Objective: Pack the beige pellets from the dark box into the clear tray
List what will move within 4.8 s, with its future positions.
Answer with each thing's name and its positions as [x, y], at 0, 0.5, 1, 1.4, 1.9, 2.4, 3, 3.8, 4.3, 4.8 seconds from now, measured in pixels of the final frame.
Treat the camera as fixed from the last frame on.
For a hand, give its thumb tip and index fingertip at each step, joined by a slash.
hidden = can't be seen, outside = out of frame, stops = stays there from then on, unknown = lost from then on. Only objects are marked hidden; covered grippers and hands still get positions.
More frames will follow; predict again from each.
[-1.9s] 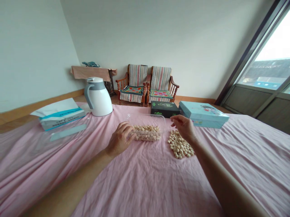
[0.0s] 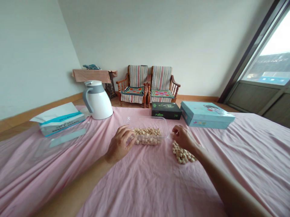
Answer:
right hand: [176, 135]/[173, 135] [176, 125]/[172, 126] [174, 132]/[173, 132] [171, 123]/[169, 124] [176, 135]/[173, 136] [172, 125]/[169, 124] [175, 132]/[174, 133] [179, 134]/[178, 135] [180, 135]/[177, 135] [179, 129]/[176, 128]

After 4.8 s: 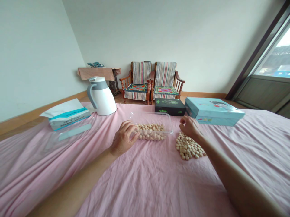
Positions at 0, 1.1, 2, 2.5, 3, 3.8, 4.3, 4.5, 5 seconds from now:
right hand: [182, 125]/[180, 124] [168, 116]/[167, 115] [181, 120]/[179, 120] [182, 127]/[178, 127] [178, 121]/[176, 121] [180, 129]/[177, 129] [173, 118]/[170, 117] [185, 128]/[182, 128] [183, 126]/[181, 126]

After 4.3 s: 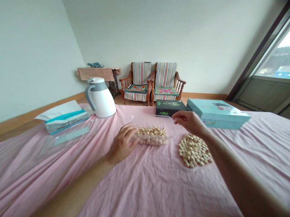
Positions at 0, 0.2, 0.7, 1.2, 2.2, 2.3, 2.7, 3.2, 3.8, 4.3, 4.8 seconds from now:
right hand: [176, 121]/[173, 120] [188, 132]/[185, 132] [186, 129]/[183, 129] [184, 129]/[179, 129] [181, 128]/[180, 129] [182, 134]/[181, 135] [181, 125]/[179, 124] [183, 127]/[180, 128] [181, 125]/[178, 125] [185, 138]/[181, 139] [182, 140]/[179, 139]

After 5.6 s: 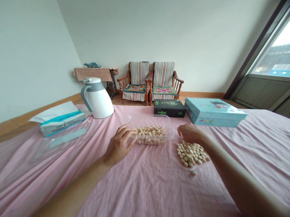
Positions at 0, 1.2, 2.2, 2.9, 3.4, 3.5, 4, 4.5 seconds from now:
right hand: [187, 136]/[181, 136] [181, 139]/[178, 139] [179, 144]/[176, 143] [184, 122]/[182, 122] [185, 133]/[184, 133] [181, 134]/[181, 134] [176, 119]/[173, 117] [180, 130]/[177, 131]

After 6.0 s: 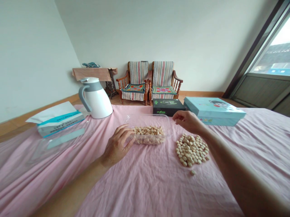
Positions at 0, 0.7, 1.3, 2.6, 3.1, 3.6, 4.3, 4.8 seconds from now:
pile of beige pellets: [192, 150] [192, 150] [192, 150] [192, 150] [192, 150] [192, 150] [195, 156] [193, 140]
right hand: [176, 122]/[173, 121] [176, 123]/[174, 122] [185, 133]/[181, 135] [182, 128]/[178, 128] [184, 136]/[178, 137] [176, 122]/[174, 120] [182, 161]/[174, 141] [172, 144]/[168, 138]

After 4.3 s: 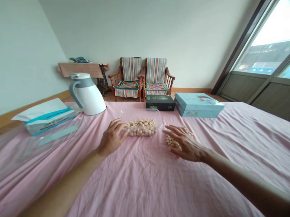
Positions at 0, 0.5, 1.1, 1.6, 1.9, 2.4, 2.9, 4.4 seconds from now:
pile of beige pellets: [178, 139] [178, 129] [172, 130] stops
right hand: [170, 147]/[164, 132] [163, 134]/[159, 130] [180, 122]/[177, 119] [176, 119]/[174, 118] [172, 117]/[169, 114] [177, 126]/[175, 126] [168, 121]/[168, 120] [170, 122]/[169, 121]

